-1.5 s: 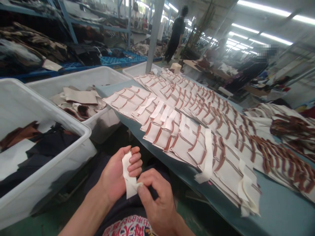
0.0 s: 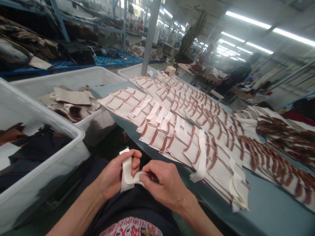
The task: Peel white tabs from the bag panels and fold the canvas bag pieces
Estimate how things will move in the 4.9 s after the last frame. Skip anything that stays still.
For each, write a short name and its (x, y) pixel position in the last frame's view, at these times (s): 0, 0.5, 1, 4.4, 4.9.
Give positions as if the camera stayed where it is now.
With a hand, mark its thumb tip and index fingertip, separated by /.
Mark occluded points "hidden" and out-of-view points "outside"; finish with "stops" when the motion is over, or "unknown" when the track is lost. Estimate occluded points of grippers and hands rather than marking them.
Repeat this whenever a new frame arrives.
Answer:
bunch of white fabric strips: (127, 170) (128, 175) (130, 179) hidden hidden
white fabric tab: (137, 178) (136, 183) (137, 183) (194, 125) (194, 129)
left hand: (134, 151)/(140, 156) (141, 155)/(144, 162) (144, 159)/(146, 167) unknown
right hand: (142, 177)/(141, 182) (144, 178)/(145, 185) (145, 178)/(145, 184) (201, 126)/(200, 128) (199, 140)/(198, 137)

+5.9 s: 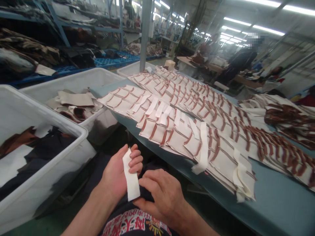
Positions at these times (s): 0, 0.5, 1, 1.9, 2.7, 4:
bunch of white fabric strips: (130, 175) (129, 179) (128, 178) (136, 179) (128, 171) (125, 170)
white fabric tab: hidden (138, 175) (142, 174) (149, 165) (136, 155) (138, 160)
left hand: (130, 148)/(134, 148) (133, 152)/(138, 156) (142, 160)/(146, 170) (146, 159)/(146, 168) (135, 150)/(139, 161) (130, 152)/(140, 159)
right hand: (134, 195)/(138, 184) (144, 174)/(144, 182) (150, 164)/(150, 169) (157, 154)/(158, 159) (143, 165)/(143, 159) (156, 160)/(137, 164)

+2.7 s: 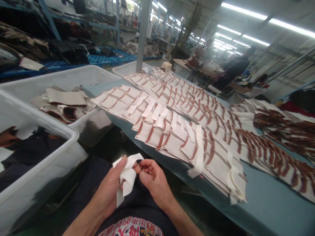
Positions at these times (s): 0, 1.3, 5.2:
white fabric tab: (132, 161) (134, 167) (229, 127)
right hand: (140, 173)/(139, 165) (153, 167)/(133, 171) (227, 130)/(224, 130)

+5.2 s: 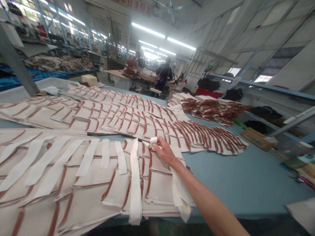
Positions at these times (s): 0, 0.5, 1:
white fabric tab: (154, 141) (149, 156) (144, 181)
right hand: (153, 144)/(152, 144) (151, 175)/(154, 173) outside/(137, 231)

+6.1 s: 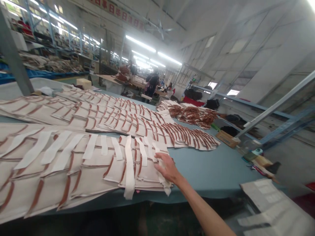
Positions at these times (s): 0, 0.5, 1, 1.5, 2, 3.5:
white fabric tab: (157, 150) (151, 161) stops
right hand: (156, 164)/(155, 156) outside unknown

